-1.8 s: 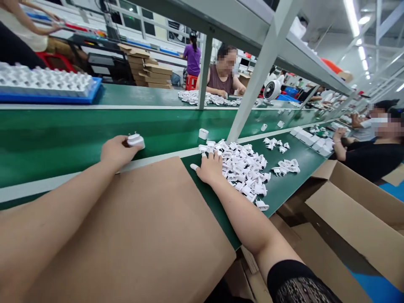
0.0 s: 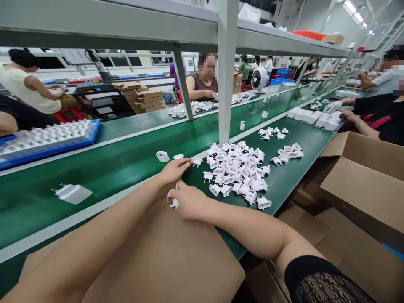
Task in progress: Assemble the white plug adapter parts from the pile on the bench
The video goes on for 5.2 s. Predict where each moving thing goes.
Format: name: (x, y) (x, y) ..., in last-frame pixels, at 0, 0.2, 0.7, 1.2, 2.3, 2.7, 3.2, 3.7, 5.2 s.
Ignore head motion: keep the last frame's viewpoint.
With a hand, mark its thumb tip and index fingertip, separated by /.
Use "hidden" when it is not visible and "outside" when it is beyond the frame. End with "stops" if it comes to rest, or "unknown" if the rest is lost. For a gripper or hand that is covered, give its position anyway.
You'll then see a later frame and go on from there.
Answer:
white adapter housing: (162, 157) (162, 154) (147, 163) (135, 166) (140, 222) (128, 230) (123, 234) (125, 233) (108, 181)
white two-pin plug cap: (175, 203) (175, 199) (171, 207) (166, 198) (70, 239) (63, 259) (76, 255) (99, 246) (100, 177)
white two-pin plug cap: (179, 157) (179, 157) (179, 157) (197, 173) hidden hidden hidden hidden hidden
left hand: (189, 161)/(190, 159) (171, 155)/(171, 152) (184, 158)/(182, 155) (149, 162)/(142, 163) (155, 223)/(159, 211) (153, 223)/(159, 215) (152, 224)/(157, 217) (154, 223)/(157, 219) (119, 179)/(103, 177)
right hand: (178, 206)/(171, 201) (173, 211)/(170, 200) (175, 209)/(167, 201) (174, 199)/(165, 192) (148, 209)/(148, 194) (148, 215)/(140, 210) (155, 214)/(143, 213) (162, 213)/(148, 214) (195, 177)/(187, 173)

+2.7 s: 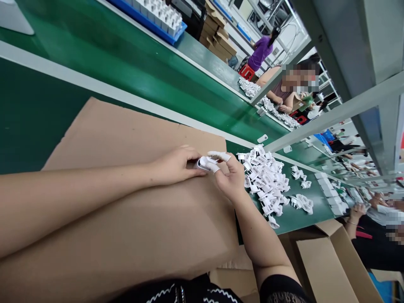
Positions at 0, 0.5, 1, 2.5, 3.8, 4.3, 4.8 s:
white adapter housing: (200, 164) (199, 164) (203, 166) (193, 104) (160, 88) stops
white two-pin plug cap: (205, 162) (202, 163) (210, 168) (196, 98) (159, 76) stops
white adapter housing: (262, 139) (262, 139) (262, 139) (262, 139) (192, 154) (199, 165) (201, 165)
white two-pin plug cap: hidden hidden hidden (245, 157) (228, 158) (213, 163) (209, 164)
left hand: (209, 172)/(206, 166) (208, 172)/(204, 167) (208, 173)/(203, 168) (188, 105)/(177, 91) (213, 175)/(216, 152) (214, 174)/(206, 167) (211, 175)/(204, 169)
right hand: (211, 163)/(208, 155) (212, 166)/(206, 157) (212, 168)/(204, 160) (242, 162)/(236, 152) (224, 157)/(224, 149) (219, 168)/(211, 155) (218, 169)/(209, 156)

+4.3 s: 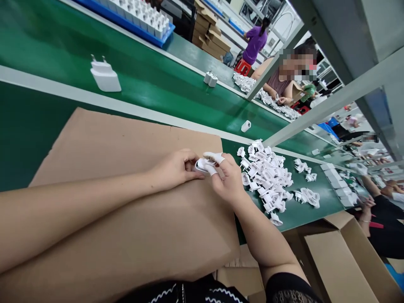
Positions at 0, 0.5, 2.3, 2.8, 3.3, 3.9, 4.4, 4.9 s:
white adapter housing: (199, 166) (195, 167) hidden hidden (168, 96) stops
white two-pin plug cap: (203, 163) (199, 164) hidden hidden (166, 86) stops
white adapter housing: (246, 126) (246, 126) (246, 126) (222, 139) (193, 156) (195, 164) stops
white two-pin plug cap: hidden hidden hidden hidden (223, 154) (203, 164) (199, 163) (200, 162)
right hand: (212, 168)/(203, 155) (212, 169)/(201, 156) (223, 165)/(222, 155) unknown

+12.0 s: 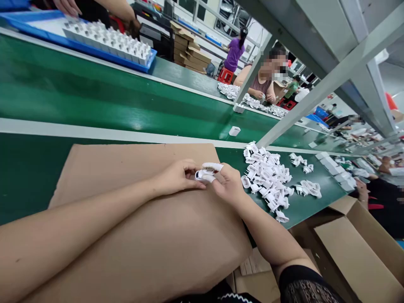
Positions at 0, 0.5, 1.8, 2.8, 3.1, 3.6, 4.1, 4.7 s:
white adapter housing: (198, 176) (192, 178) (175, 121) (42, 110) stops
white two-pin plug cap: (202, 174) (194, 176) (168, 114) (144, 114) stops
white adapter housing: (234, 131) (234, 131) (234, 131) (204, 175) (199, 179) (192, 180) stops
white two-pin plug cap: hidden hidden (247, 164) (236, 165) (215, 175) (195, 178) (190, 179) (194, 179)
left hand: (207, 187)/(201, 180) (206, 185)/(197, 181) (181, 123)/(166, 123) (199, 179)/(210, 170) (206, 186)/(204, 177) (205, 186)/(197, 186) stops
right hand: (209, 175)/(203, 167) (208, 177)/(199, 170) (242, 164)/(244, 159) (232, 159)/(233, 156) (212, 176)/(222, 160) (204, 176)/(196, 172) (203, 175)/(195, 171) (206, 177)/(198, 175)

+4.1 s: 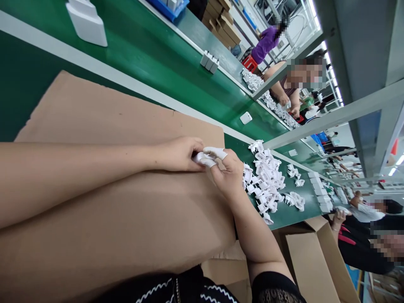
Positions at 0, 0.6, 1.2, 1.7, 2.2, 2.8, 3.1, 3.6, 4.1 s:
white adapter housing: (198, 157) (199, 159) (213, 156) (189, 87) (142, 59) stops
white two-pin plug cap: (202, 157) (202, 158) (212, 150) (189, 80) (142, 44) stops
white adapter housing: (246, 118) (246, 118) (246, 118) (246, 118) (227, 102) (216, 161) (207, 160) (205, 160) (202, 157)
white two-pin plug cap: hidden hidden hidden (231, 154) (221, 143) (214, 146) (203, 154) (204, 157) (207, 153)
left hand: (208, 167)/(199, 165) (207, 169)/(198, 166) (214, 160)/(205, 153) (199, 91)/(177, 84) (217, 107)/(213, 89) (205, 168)/(217, 150) (210, 169)/(208, 163) (208, 167)/(201, 166) (206, 168)/(206, 158)
right hand: (211, 157)/(204, 151) (211, 160)/(204, 155) (224, 157)/(228, 144) (243, 163)/(240, 153) (238, 151)/(240, 144) (228, 152)/(226, 144) (216, 159)/(210, 150) (217, 163)/(207, 157) (215, 156)/(211, 147)

